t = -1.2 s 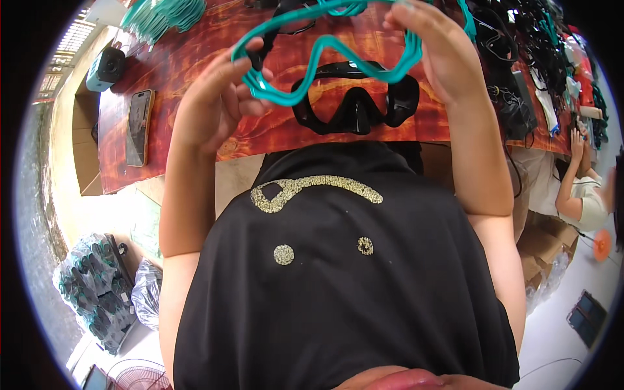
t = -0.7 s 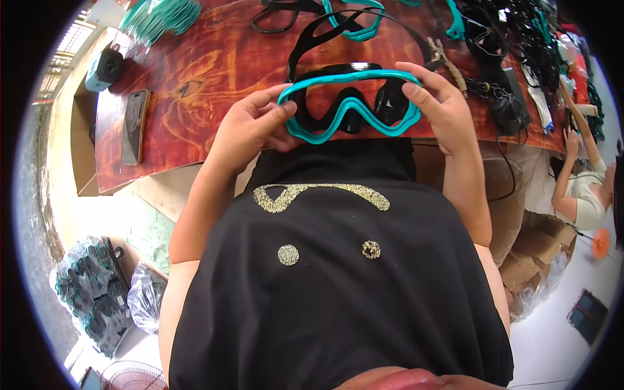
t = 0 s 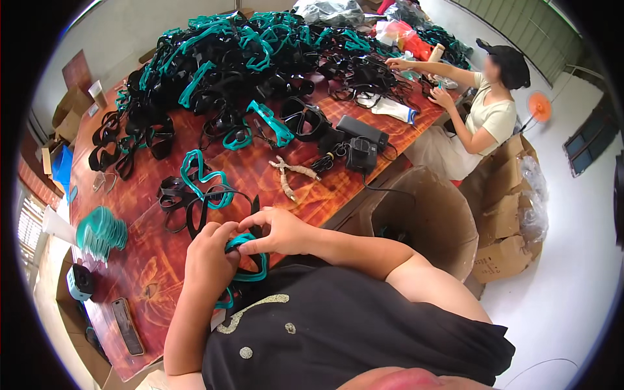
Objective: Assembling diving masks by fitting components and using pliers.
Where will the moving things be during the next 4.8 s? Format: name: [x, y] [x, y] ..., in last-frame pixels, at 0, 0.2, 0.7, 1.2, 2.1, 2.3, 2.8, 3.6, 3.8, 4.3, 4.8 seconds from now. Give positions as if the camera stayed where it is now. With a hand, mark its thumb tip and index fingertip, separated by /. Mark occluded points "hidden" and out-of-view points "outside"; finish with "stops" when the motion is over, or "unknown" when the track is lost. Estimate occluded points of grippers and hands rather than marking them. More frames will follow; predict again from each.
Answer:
teal diving mask frame: [241, 268] [240, 274] [243, 276] [242, 280] [248, 279] [245, 274] [247, 277] [250, 275] [251, 272] [254, 272] [256, 273]
black diving mask body with strap: [244, 264] [243, 269] [246, 269] [245, 273] [248, 271] [242, 266] [246, 272] [251, 271] [250, 268] [253, 268] [256, 268]
left hand: [233, 251]/[234, 227] [223, 260]/[226, 242] [231, 262]/[229, 247] [239, 272]/[233, 256] [232, 277]/[238, 253] [214, 280]/[204, 257] [228, 281]/[214, 280] [220, 280]/[215, 267] [216, 281]/[217, 255] [219, 278]/[215, 259] [231, 275]/[225, 259]
right hand: [243, 254]/[240, 229] [241, 260]/[239, 234] [249, 259]/[236, 235] [261, 270]/[252, 232] [264, 268]/[246, 245] [271, 258]/[254, 239] [265, 249]/[253, 236] [268, 254]/[256, 244] [274, 254]/[262, 242] [273, 254]/[262, 242] [268, 255]/[257, 246]

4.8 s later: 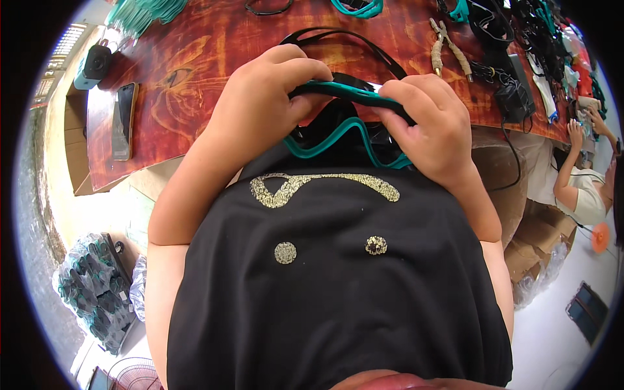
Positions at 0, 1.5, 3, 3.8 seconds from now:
teal diving mask frame: [351, 119] [349, 106] [343, 106] [324, 106]
black diving mask body with strap: [351, 113] [348, 104] [345, 106] [325, 103]
left hand: [311, 101]/[319, 75] [292, 95]/[295, 61] [375, 90]/[381, 70] [303, 126]/[282, 100]
right hand: [382, 109]/[385, 89] [390, 105]/[393, 85] [375, 116]/[381, 80] [383, 136]/[382, 96]

